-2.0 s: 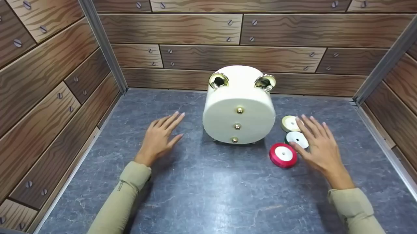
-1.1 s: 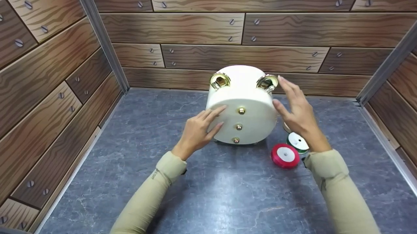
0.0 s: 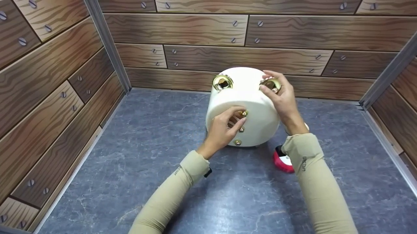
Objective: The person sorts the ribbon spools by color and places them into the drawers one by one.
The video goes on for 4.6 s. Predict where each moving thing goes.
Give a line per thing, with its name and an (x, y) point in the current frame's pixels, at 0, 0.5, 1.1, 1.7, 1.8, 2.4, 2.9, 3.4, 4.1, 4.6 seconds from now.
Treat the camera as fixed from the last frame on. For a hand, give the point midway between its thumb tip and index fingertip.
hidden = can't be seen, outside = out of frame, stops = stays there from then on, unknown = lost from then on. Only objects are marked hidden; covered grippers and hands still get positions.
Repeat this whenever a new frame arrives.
cream arched top drawer with gold knob: (244, 110) (245, 111) (245, 111) (245, 112) (245, 112) (245, 113) (244, 115) (244, 117) (244, 122) (244, 125)
left hand: (251, 117) (251, 117) (251, 117) (252, 118) (252, 119) (251, 120) (251, 122) (250, 125) (250, 131) (251, 135)

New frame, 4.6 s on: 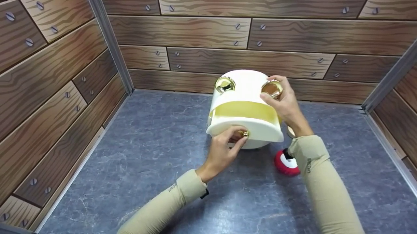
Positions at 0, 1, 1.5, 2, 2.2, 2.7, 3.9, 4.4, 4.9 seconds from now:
pale yellow ribbon spool: (291, 132) (291, 132) (291, 132) (291, 132) (291, 132) (291, 132) (297, 129) (297, 128) (299, 118)
right hand: (269, 91) (268, 91) (268, 91) (269, 90) (282, 87) (308, 106) (302, 132) (301, 132) (303, 121)

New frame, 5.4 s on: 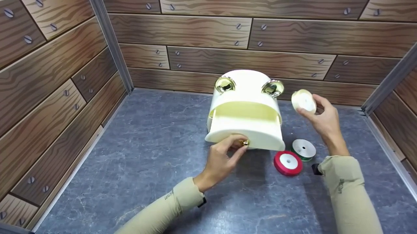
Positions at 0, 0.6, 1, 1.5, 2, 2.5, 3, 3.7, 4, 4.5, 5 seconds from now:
pale yellow ribbon spool: (304, 102) (290, 95) (276, 99) (262, 110) (260, 115) (262, 119) (261, 123) (242, 123) stops
right hand: (308, 105) (295, 99) (282, 103) (268, 113) (266, 119) (269, 124) (269, 127) (267, 126) (269, 122) (282, 102) (275, 91)

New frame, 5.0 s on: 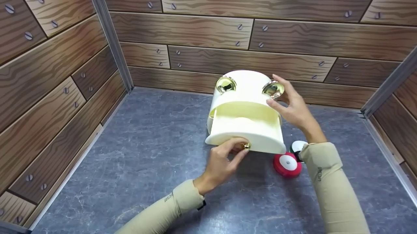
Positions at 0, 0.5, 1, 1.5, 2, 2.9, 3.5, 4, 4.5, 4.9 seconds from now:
cream arched top drawer with gold knob: (246, 136) (246, 135) (246, 131) (246, 125) (246, 122) (246, 117) stops
left hand: (253, 148) (253, 147) (253, 143) (254, 136) (253, 132) (254, 124) (254, 121) stops

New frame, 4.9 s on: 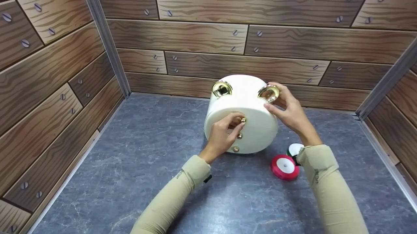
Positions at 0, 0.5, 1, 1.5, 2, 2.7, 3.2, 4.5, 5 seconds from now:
left hand: (250, 123) (249, 124) (246, 136) (246, 141) (246, 140) (246, 140) (246, 141) (246, 149) (247, 154)

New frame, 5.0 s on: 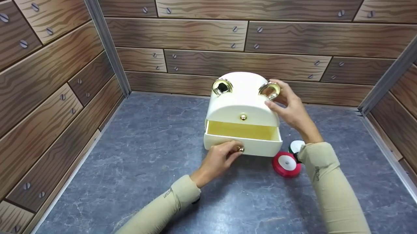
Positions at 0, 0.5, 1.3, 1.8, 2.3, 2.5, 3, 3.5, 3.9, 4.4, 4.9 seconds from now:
cream rectangular middle drawer with gold knob: (242, 142) (243, 145) (243, 148) (243, 150) stops
left hand: (248, 152) (249, 158) (249, 162) (249, 164) (249, 166) stops
right hand: (272, 95) (272, 95) (273, 95) (273, 95) (272, 95) (272, 95) (273, 94) (275, 94) (288, 101) (302, 135) (302, 153)

